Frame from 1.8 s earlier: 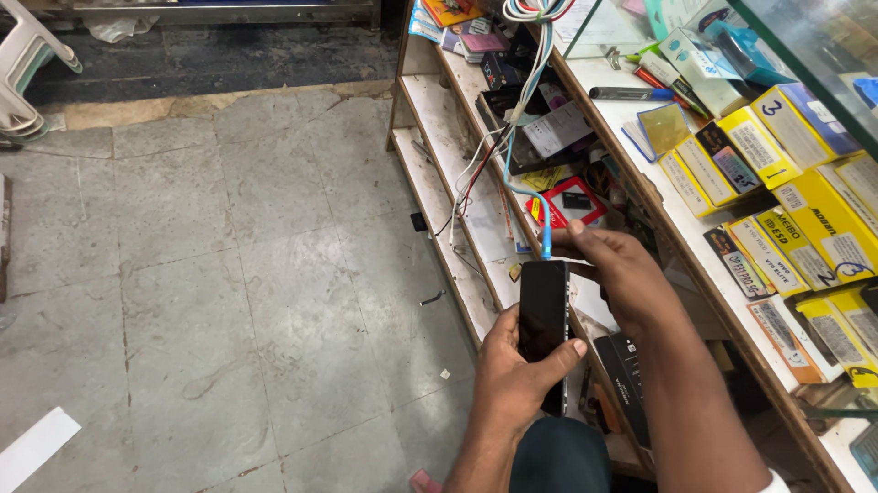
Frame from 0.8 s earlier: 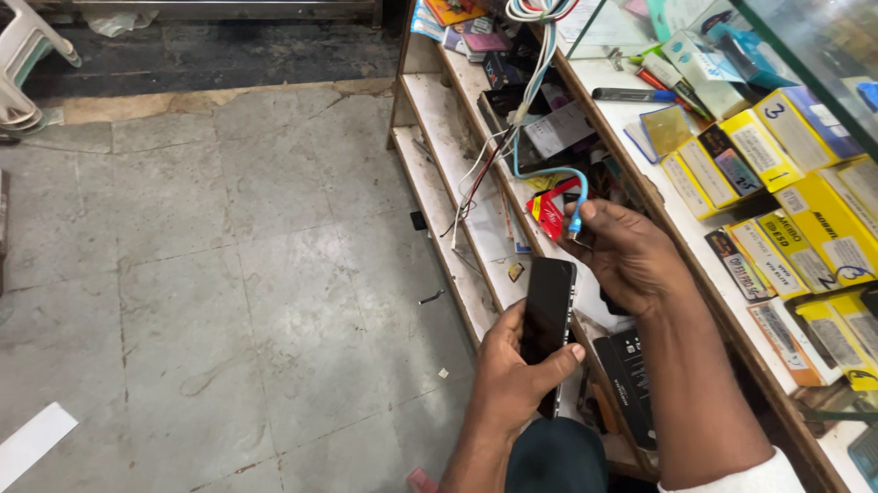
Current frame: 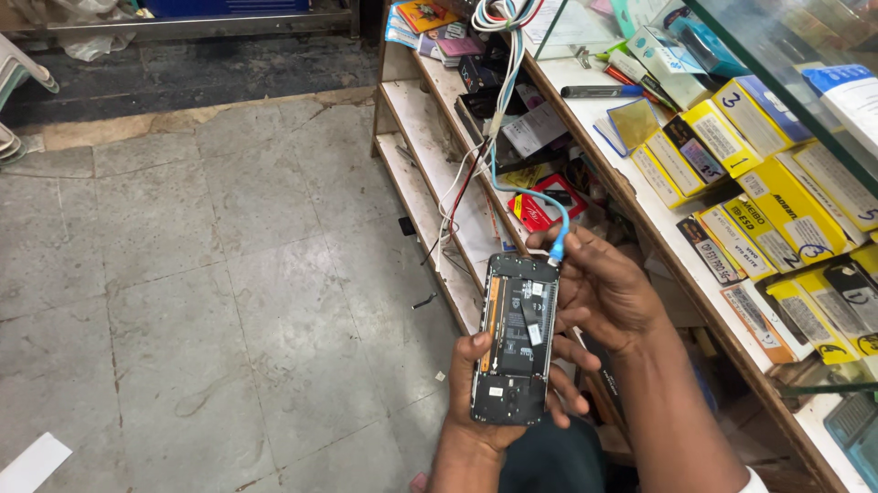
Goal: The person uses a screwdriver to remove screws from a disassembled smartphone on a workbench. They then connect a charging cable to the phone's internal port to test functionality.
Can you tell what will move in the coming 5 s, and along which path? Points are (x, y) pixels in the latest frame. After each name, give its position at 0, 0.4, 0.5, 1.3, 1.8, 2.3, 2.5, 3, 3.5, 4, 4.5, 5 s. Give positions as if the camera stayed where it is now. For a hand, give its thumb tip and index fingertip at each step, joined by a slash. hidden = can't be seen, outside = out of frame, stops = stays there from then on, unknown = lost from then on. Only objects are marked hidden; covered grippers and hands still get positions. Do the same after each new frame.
black smartphone with open back: (514, 338) (529, 332) (526, 332) (515, 350) (518, 345) (520, 349) (519, 354) (518, 366) (518, 366) (521, 371) stops
blue charging cable: (508, 188) (514, 187) (514, 189) (511, 203) (516, 199) (510, 200) (508, 202) (511, 208) (505, 203) (500, 202) stops
left hand: (479, 330)/(580, 314) (501, 312)/(548, 316) (504, 309)/(535, 321) (510, 309)/(520, 310) (512, 310)/(516, 312) (515, 314)/(518, 325) (514, 315)/(516, 326) (515, 320)/(511, 333) (514, 315)/(519, 324) (518, 316)/(526, 326) stops
right hand: (572, 242)/(547, 238) (560, 247)/(551, 238) (558, 249)/(551, 240) (547, 274)/(537, 267) (544, 270)/(532, 260) (533, 284)/(523, 271) (530, 291)/(521, 281) (526, 301)/(519, 300) (526, 292)/(515, 285) (532, 280)/(525, 275) (536, 289)/(530, 288) (534, 286)/(531, 288)

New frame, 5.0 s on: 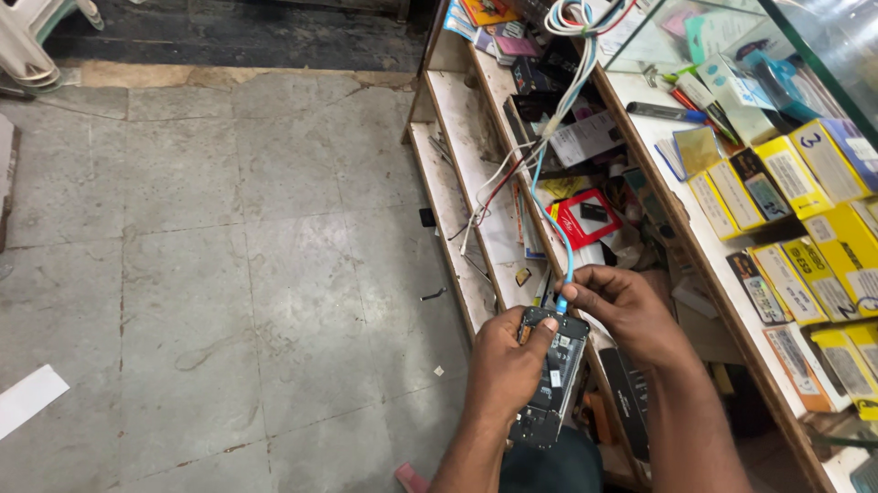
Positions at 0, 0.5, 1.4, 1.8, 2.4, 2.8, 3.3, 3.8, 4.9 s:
blue charging cable: (538, 201) (539, 202) (541, 202) (541, 200) (546, 201) (548, 200) (549, 205) (545, 203) (563, 201)
left hand: (553, 319)/(555, 334) (555, 320)/(554, 336) (554, 324)/(555, 337) (556, 322)/(556, 336) (557, 322)/(560, 335) (557, 322)/(555, 332) (557, 323)/(553, 336) (554, 323)/(560, 331) (600, 367)/(562, 355)
right hand: (566, 293)/(561, 295) (568, 294)/(561, 292) (564, 296)/(560, 299) (566, 296)/(561, 298) (572, 291)/(567, 291) (571, 286)/(565, 285) (570, 291)/(564, 290) (568, 293)/(564, 301) (600, 331)/(572, 284)

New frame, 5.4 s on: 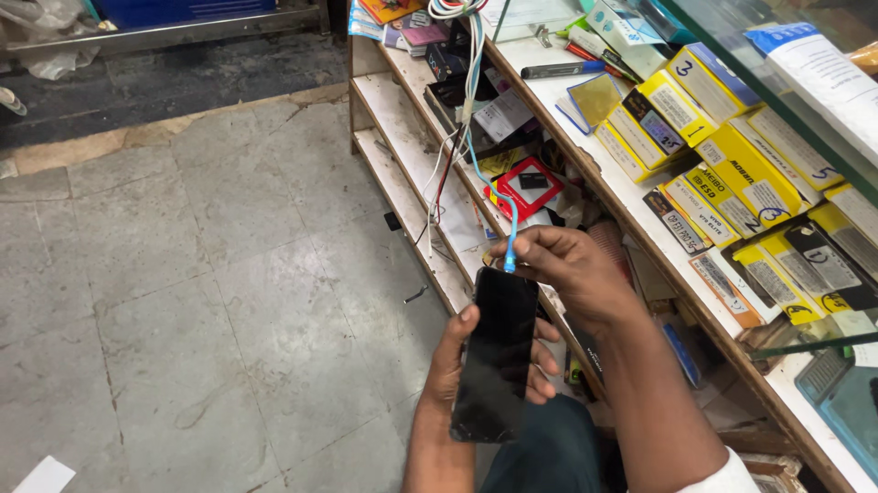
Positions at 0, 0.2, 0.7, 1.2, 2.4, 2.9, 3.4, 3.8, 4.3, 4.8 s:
black smartphone with open back: (495, 355) (489, 362) (499, 363) (514, 359) (511, 366) (823, 432) outside outside outside outside
blue charging cable: (481, 178) (481, 179) (485, 179) (477, 184) (481, 197) (426, 209) (493, 200) (501, 189) (493, 188) (498, 176)
left hand: (463, 306)/(548, 334) (455, 308)/(545, 344) (472, 318)/(548, 344) (536, 332)/(534, 332) (546, 351)/(528, 341) outside/(810, 398) outside outside outside (751, 160)/(867, 114)
right hand: (520, 243)/(503, 252) (514, 252)/(510, 259) (520, 254)/(510, 262) (514, 268)/(514, 276) (508, 264)/(507, 266) (459, 307)/(447, 291) (493, 300)/(486, 289) (497, 283)/(491, 275) (497, 274)/(489, 265) (509, 263)/(501, 255)

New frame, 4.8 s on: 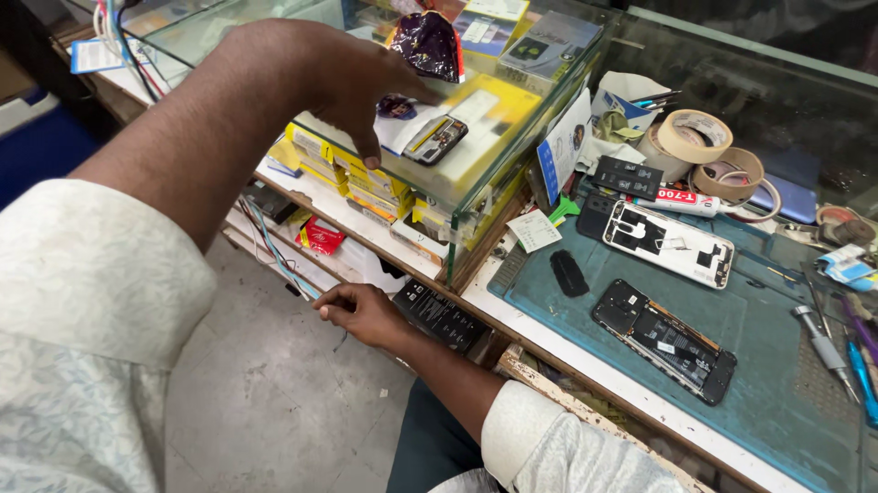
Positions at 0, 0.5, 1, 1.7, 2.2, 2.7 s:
blue charging cable: (272, 251) (272, 254) (302, 275) (251, 276) stops
phone in white and blue sleeve: (391, 120) (338, 118) (263, 425) (274, 426) (261, 421) (261, 424)
left hand: (369, 168)/(437, 93) (373, 149)/(399, 78) (231, 402)/(303, 343) (288, 426)/(322, 378) (290, 430)/(298, 365) (293, 422)/(296, 364)
right hand: (322, 313)/(318, 308) (325, 307)/(320, 298) (314, 292)/(309, 289) (298, 337)/(292, 329) (299, 344)/(291, 333) (302, 344)/(293, 336)

